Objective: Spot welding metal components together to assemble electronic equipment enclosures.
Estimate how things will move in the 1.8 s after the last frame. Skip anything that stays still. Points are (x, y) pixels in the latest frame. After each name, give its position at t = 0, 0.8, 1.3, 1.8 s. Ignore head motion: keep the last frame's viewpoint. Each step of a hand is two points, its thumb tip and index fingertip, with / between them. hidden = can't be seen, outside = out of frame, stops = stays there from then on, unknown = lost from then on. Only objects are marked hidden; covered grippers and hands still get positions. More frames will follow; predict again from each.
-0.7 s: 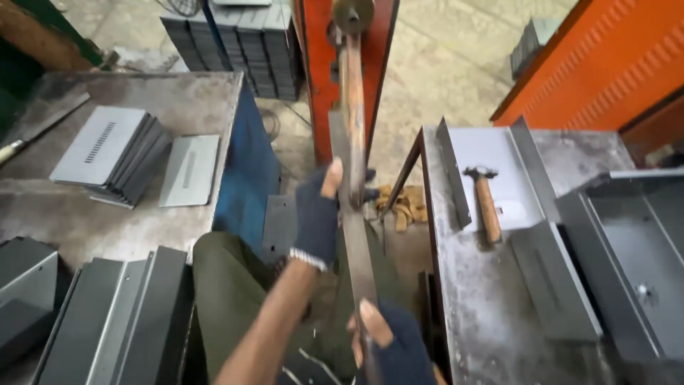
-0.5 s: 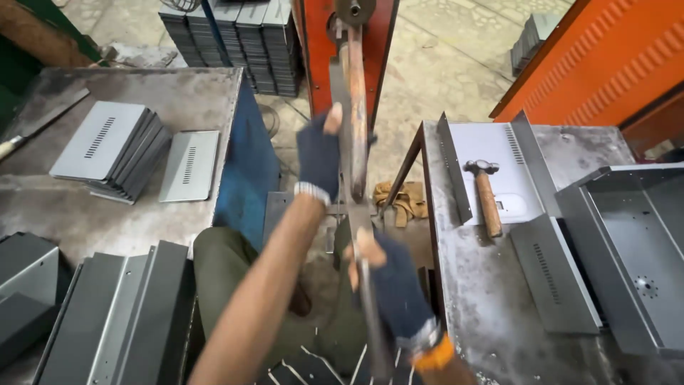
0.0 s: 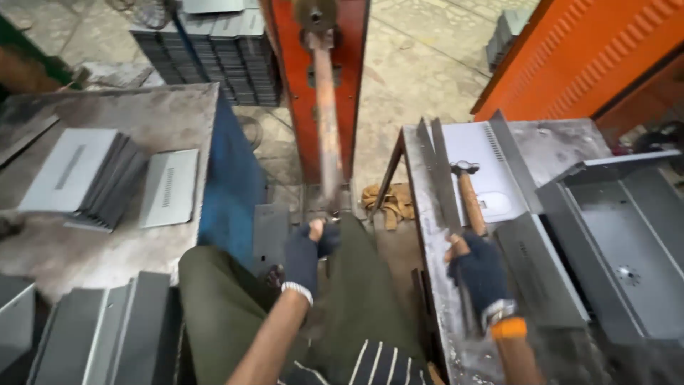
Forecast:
long flat metal file: (452, 219) (443, 206) stops
bent gray sheet metal enclosure panel: (107, 340) (107, 340) outside outside
left hand: (315, 222)/(326, 224) (288, 231)/(285, 229) (133, 360)/(106, 370) (33, 288)/(29, 262)
right hand: (454, 238)/(447, 249) (390, 240)/(388, 231) (198, 326)/(190, 312) (150, 316)/(124, 264)

